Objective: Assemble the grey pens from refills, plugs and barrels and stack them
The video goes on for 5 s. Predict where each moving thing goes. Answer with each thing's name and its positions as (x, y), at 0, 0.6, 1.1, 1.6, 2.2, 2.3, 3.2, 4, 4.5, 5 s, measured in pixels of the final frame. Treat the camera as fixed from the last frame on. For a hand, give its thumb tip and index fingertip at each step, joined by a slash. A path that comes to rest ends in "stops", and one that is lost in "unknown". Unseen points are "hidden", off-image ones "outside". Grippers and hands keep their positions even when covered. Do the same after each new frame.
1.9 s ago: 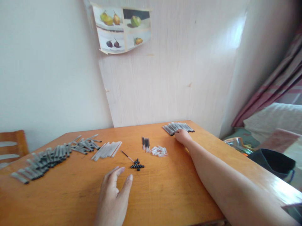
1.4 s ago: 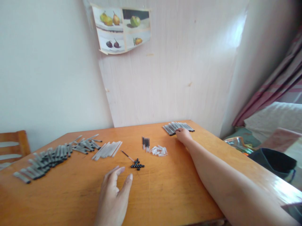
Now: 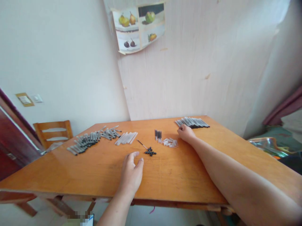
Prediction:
translucent grey pen barrel: hidden hidden hidden hidden (128, 131) (128, 128) (125, 130) (126, 131) (128, 131) (138, 132)
thin black ink refill: (142, 144) (142, 144) (142, 144) (142, 144) (142, 144) (142, 144) (142, 144) (143, 145) (142, 134) (155, 126)
left hand: (141, 158)/(139, 154) (137, 158)/(136, 153) (129, 147)/(129, 145) (132, 143)/(130, 143) (130, 133)/(130, 133) (127, 132)/(129, 131) (127, 129)/(128, 127) (127, 130)/(128, 126) (129, 131)/(130, 127) (141, 133)/(142, 130)
right hand: (179, 131)/(179, 132) (179, 132)/(179, 132) (179, 132)/(179, 132) (178, 132)/(178, 132) (178, 132)/(178, 133) (178, 132)/(178, 133) (173, 128)/(174, 129) (143, 147)/(146, 145) (143, 137)/(145, 139) (153, 126)/(155, 127)

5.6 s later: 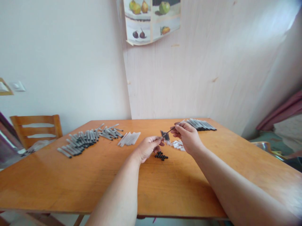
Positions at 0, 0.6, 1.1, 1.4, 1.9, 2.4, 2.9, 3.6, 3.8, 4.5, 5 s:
small black end plug: hidden hidden hidden hidden hidden (166, 156) (166, 138) (165, 139) stops
left hand: (162, 140)/(164, 142) (163, 142)/(166, 144) (163, 141)/(166, 143) (162, 140)/(166, 142) (160, 138)/(162, 138) (159, 138)/(160, 137) (162, 141)/(162, 142) (164, 143)/(164, 144) stops
right hand: (176, 125)/(176, 126) (173, 128)/(173, 128) (169, 131)/(169, 130) (170, 131)/(169, 129) (170, 139)/(170, 139) (170, 160)/(169, 158) (168, 140)/(168, 140) (166, 140)/(168, 138) (166, 140)/(168, 139) (166, 140)/(166, 140) (165, 140)/(169, 144)

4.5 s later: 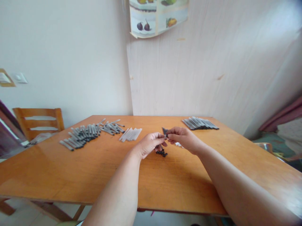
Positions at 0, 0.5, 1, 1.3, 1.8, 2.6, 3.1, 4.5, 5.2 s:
translucent grey pen barrel: (159, 139) (161, 139) (161, 138) (161, 138) (159, 138) (159, 133) (159, 133) (161, 135) (162, 135)
small black end plug: (167, 136) (167, 137) (168, 135) (167, 136) (155, 124) (149, 126) (148, 125) hidden hidden
left hand: (166, 139)/(166, 141) (168, 140)/(168, 142) (166, 138)/(167, 141) (168, 139)/(168, 143) (158, 129)/(158, 129) (150, 126)/(151, 125) (149, 126)/(150, 124) (153, 127)/(154, 126) (156, 127)/(157, 127)
right hand: (168, 136)/(168, 137) (167, 136)/(171, 140) (169, 132)/(170, 137) (167, 134)/(172, 140) (164, 136)/(166, 141) (164, 135)/(165, 140) (164, 134)/(164, 139) (162, 139)/(165, 142) (162, 137)/(165, 141)

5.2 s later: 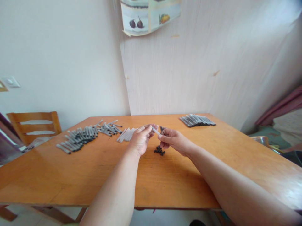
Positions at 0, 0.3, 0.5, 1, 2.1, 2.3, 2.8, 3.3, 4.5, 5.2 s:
translucent grey pen barrel: (159, 134) (160, 136) (162, 137) (184, 123) (184, 133) (182, 130) (171, 133) (169, 135) (173, 124) (172, 127)
small black end plug: hidden hidden hidden (182, 111) (179, 128) (177, 125) (168, 122) (169, 124) (181, 113) (183, 115)
left hand: (152, 127)/(154, 126) (153, 127)/(154, 126) (153, 127)/(155, 126) (158, 130)/(157, 127) (171, 145)/(174, 142) (171, 144)/(174, 138) (170, 139)/(170, 133) (168, 135)/(168, 133) (169, 136)/(167, 137) (169, 136)/(169, 137)
right hand: (159, 136)/(162, 139) (160, 136)/(161, 141) (161, 137)/(161, 142) (180, 119)/(184, 123) (182, 139)/(184, 138) (180, 136)/(181, 137) (167, 133)/(169, 134) (166, 132)/(168, 135) (171, 122)/(173, 124) (173, 120)/(174, 127)

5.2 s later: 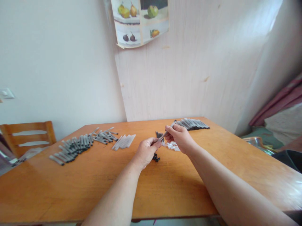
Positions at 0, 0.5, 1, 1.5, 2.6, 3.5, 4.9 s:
translucent grey pen barrel: (166, 133) (165, 134) (164, 134) (162, 131) (171, 125) (197, 123) hidden
clear pen cap: (158, 142) (157, 143) (155, 140) (152, 136) (161, 120) hidden hidden
left hand: (163, 142)/(163, 143) (162, 144)/(162, 145) (160, 141)/(161, 140) (152, 138)/(151, 137) (141, 137)/(139, 134) (141, 138)/(141, 137) (141, 139)/(141, 138)
right hand: (166, 126)/(168, 133) (164, 128)/(166, 134) (165, 128)/(166, 132) (170, 126)/(170, 127) (177, 128)/(177, 131) (193, 124)/(193, 126) (193, 127)/(193, 129)

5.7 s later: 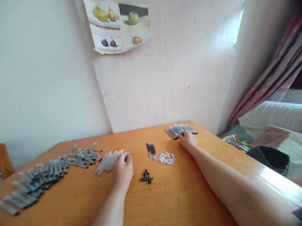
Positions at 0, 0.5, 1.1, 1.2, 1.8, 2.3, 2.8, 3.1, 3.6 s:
translucent grey pen barrel: hidden hidden hidden hidden (128, 154) (142, 156) (131, 156) (126, 159) (129, 160)
left hand: (129, 156)/(130, 154) (119, 161)/(120, 157) (119, 165)/(121, 161) (120, 165)/(121, 162) (126, 160)/(126, 159) (138, 156)/(138, 157) (130, 151)/(132, 153) (126, 151)/(130, 152) (129, 151)/(133, 153)
right hand: (181, 135)/(181, 137) (177, 133)/(177, 135) (167, 136)/(170, 140) (166, 137)/(168, 141) (160, 148)/(159, 149) (153, 155)/(151, 153) (163, 147)/(159, 146) (165, 150)/(162, 149) (157, 160)/(154, 157)

